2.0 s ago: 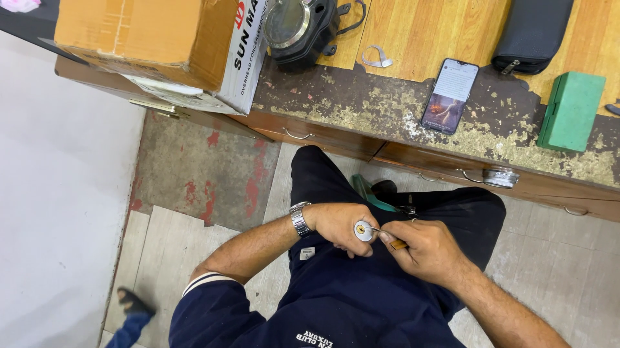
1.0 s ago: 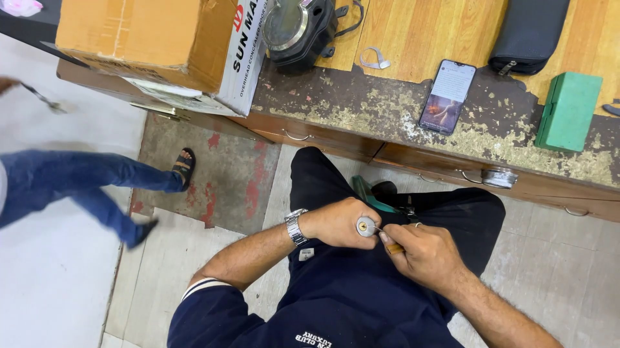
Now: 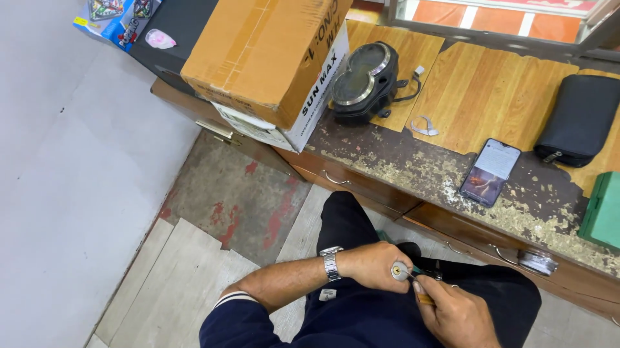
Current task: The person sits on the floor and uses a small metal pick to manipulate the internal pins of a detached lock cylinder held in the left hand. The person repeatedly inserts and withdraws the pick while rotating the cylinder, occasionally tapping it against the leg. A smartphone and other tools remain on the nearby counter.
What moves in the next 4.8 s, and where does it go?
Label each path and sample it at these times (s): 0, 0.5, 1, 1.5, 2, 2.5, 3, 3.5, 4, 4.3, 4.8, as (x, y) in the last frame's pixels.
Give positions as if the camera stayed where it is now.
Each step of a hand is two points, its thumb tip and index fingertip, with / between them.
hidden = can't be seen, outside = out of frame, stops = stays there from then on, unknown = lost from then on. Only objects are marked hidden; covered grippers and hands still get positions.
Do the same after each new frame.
silver lock cylinder: (399, 271) (397, 265) (395, 259) (394, 262) (394, 262) (390, 273) (390, 277) (391, 278) (391, 276) stops
lock pick with yellow-brown handle: (424, 299) (420, 296) (426, 300) (426, 304) (428, 300) (451, 302) (449, 308) (437, 308) (436, 308) (434, 308) (434, 301)
left hand: (407, 287)/(397, 284) (405, 276)/(396, 274) (411, 255)/(396, 258) (413, 259)/(395, 262) (412, 263)/(395, 263) (407, 283)/(390, 279) (406, 288)/(390, 282) (403, 291)/(387, 285) (400, 293)/(386, 285) (399, 292)/(385, 286) (404, 292)/(387, 283)
right hand: (422, 292)/(420, 281) (421, 292)/(417, 272) (419, 284)/(417, 268) (415, 285)/(419, 273) (423, 283)/(421, 274) (435, 286)/(424, 272) (430, 291)/(428, 279) (422, 293)/(417, 282) (418, 293)/(414, 282) stops

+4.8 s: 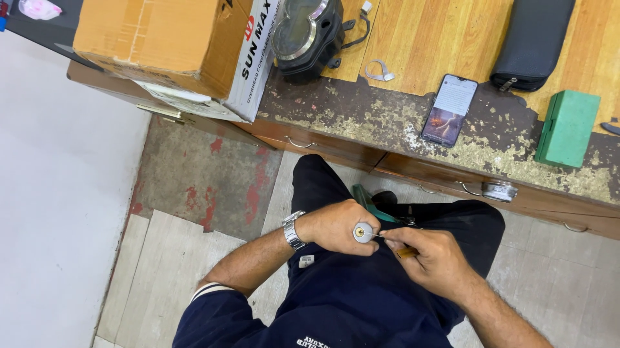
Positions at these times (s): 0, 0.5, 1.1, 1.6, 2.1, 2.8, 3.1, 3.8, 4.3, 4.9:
silver lock cylinder: (362, 232) (368, 230) (365, 218) (368, 203) (370, 197) (375, 201) (372, 203) (370, 203) (369, 202) (360, 195)
lock pick with yellow-brown handle: (406, 251) (415, 254) (404, 242) (402, 221) (401, 212) (412, 210) (412, 203) (414, 206) (406, 230) (429, 224)
bent metal tension wrench: (379, 235) (387, 231) (383, 221) (385, 205) (387, 198) (393, 201) (389, 194) (389, 194) (385, 216) (406, 197)
left hand: (377, 248)/(359, 243) (386, 227)/(371, 231) (383, 218)/(368, 219) (383, 200)/(370, 207) (382, 194)/(373, 200) (395, 214)/(381, 208) (372, 169)/(382, 208) (377, 200)/(382, 208) (390, 212)/(378, 205) (384, 202)/(386, 191)
right hand: (389, 246)/(385, 233) (394, 237)/(393, 227) (388, 225)/(387, 217) (390, 206)/(390, 204) (391, 203)/(390, 198) (398, 202)/(398, 199) (398, 199)/(394, 199) (399, 202)/(395, 199) (387, 223)/(384, 216) (410, 209)/(409, 209)

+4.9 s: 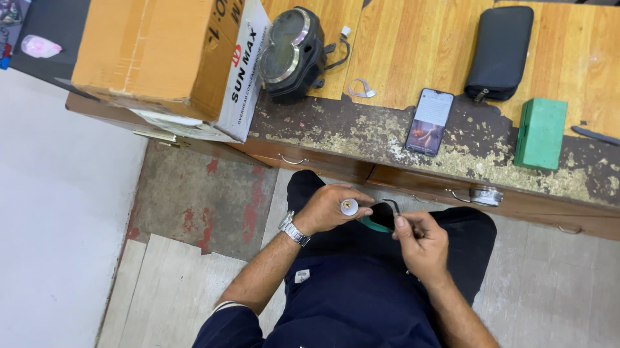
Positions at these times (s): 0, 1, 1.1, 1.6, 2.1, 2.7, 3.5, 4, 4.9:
silver lock cylinder: (349, 207) (346, 199) (350, 197) (355, 186) (348, 185) (364, 202) (352, 216) stops
lock pick with yellow-brown handle: (417, 231) (417, 237) (411, 234) (384, 214) (383, 226) (405, 235) (387, 255) (384, 254) (380, 249)
bent metal tension wrench: (393, 206) (392, 215) (387, 211) (369, 194) (366, 202) (383, 210) (367, 225) (363, 224) (361, 221)
left hand: (372, 212)/(373, 201) (366, 203)/(363, 185) (367, 197)/(369, 171) (372, 185)/(358, 188) (364, 175)/(350, 189) (382, 198)/(367, 204) (372, 214)/(353, 221) (370, 214)/(352, 220) (366, 213)/(347, 220)
right hand: (398, 218)/(396, 217) (397, 228)/(396, 226) (392, 223)/(392, 220) (372, 201)/(373, 200) (370, 216)/(372, 214) (388, 226)/(388, 213) (371, 237)/(371, 225) (368, 238)/(369, 226) (369, 236)/(365, 224)

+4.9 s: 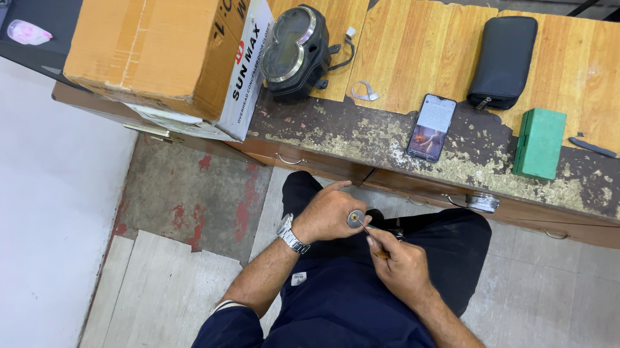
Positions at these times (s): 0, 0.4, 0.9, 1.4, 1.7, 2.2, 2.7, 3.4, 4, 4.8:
silver lock cylinder: (356, 218) (358, 215) (359, 214) (364, 208) (357, 207) (354, 209) (352, 210) (348, 210) stops
lock pick with yellow-brown handle: (383, 254) (386, 246) (388, 241) (386, 241) (377, 246) (376, 248) (373, 251) (399, 248) (390, 243) (377, 242)
left hand: (370, 217)/(350, 225) (367, 218)/(351, 223) (367, 216)/(356, 219) (373, 211)/(367, 206) (375, 197)/(357, 210) (375, 197)/(358, 211) (373, 196)/(357, 211) (367, 199)/(352, 211) (366, 203)/(352, 214) (360, 198)/(349, 212)
right hand: (371, 241)/(368, 229) (373, 240)/(372, 231) (374, 237)/(373, 232) (373, 236)/(374, 231) (366, 236)/(369, 236) (363, 238)/(369, 242) (359, 239)/(368, 247) (380, 232)/(381, 220) (371, 233)/(370, 221) (364, 232)/(361, 223)

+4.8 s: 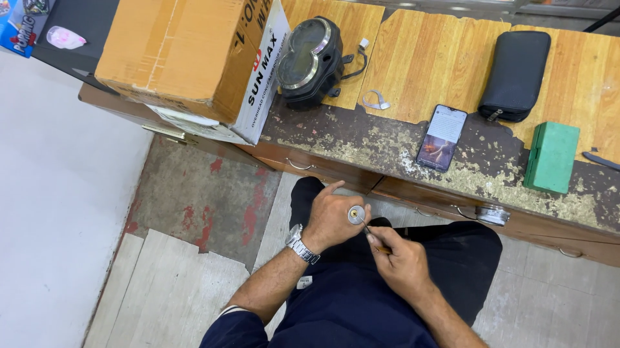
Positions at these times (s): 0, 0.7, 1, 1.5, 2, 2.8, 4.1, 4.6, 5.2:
silver lock cylinder: (356, 215) (353, 218) (354, 218) (356, 214) (362, 210) (369, 241) stops
lock pick with yellow-brown handle: (384, 249) (378, 253) (378, 252) (382, 247) (387, 238) (409, 252) hidden (423, 266) (414, 260)
bent metal tension wrench: (366, 226) hidden hidden hidden (372, 219) (383, 246) (392, 241) (394, 232) (391, 233)
left hand: (368, 205)/(356, 218) (371, 201)/(355, 219) (373, 202)/(356, 219) (373, 199)/(360, 216) (372, 221)/(360, 218) (381, 253)/(384, 243) (387, 244)/(390, 239) (386, 234)/(395, 229) (388, 238)/(395, 229)
right hand: (371, 239)/(368, 230) (359, 246)/(361, 253) (358, 246)/(359, 254) (362, 241)/(362, 249) (373, 235)/(374, 238) (392, 256)/(391, 258) (447, 247)/(426, 238) (416, 270)/(404, 255) (403, 261)/(394, 250)

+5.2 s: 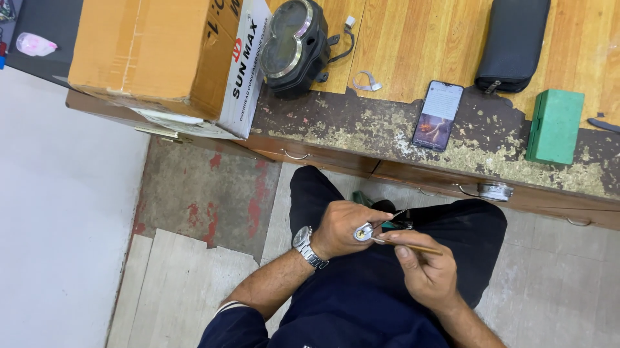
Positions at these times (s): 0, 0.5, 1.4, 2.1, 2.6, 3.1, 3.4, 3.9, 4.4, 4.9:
lock pick with yellow-brown handle: (411, 246) (413, 232) (394, 275) (395, 266) (397, 263) (398, 248) (400, 245) (402, 241) (404, 238) (397, 251)
right hand: (399, 248)/(390, 237) (413, 236)/(401, 230) (378, 268)/(373, 264) (375, 254)/(370, 249) (375, 253)/(369, 249) (383, 246)/(377, 238) (384, 241)/(378, 234) (384, 238)/(376, 233) (384, 238)/(386, 233) (375, 248)/(373, 245)

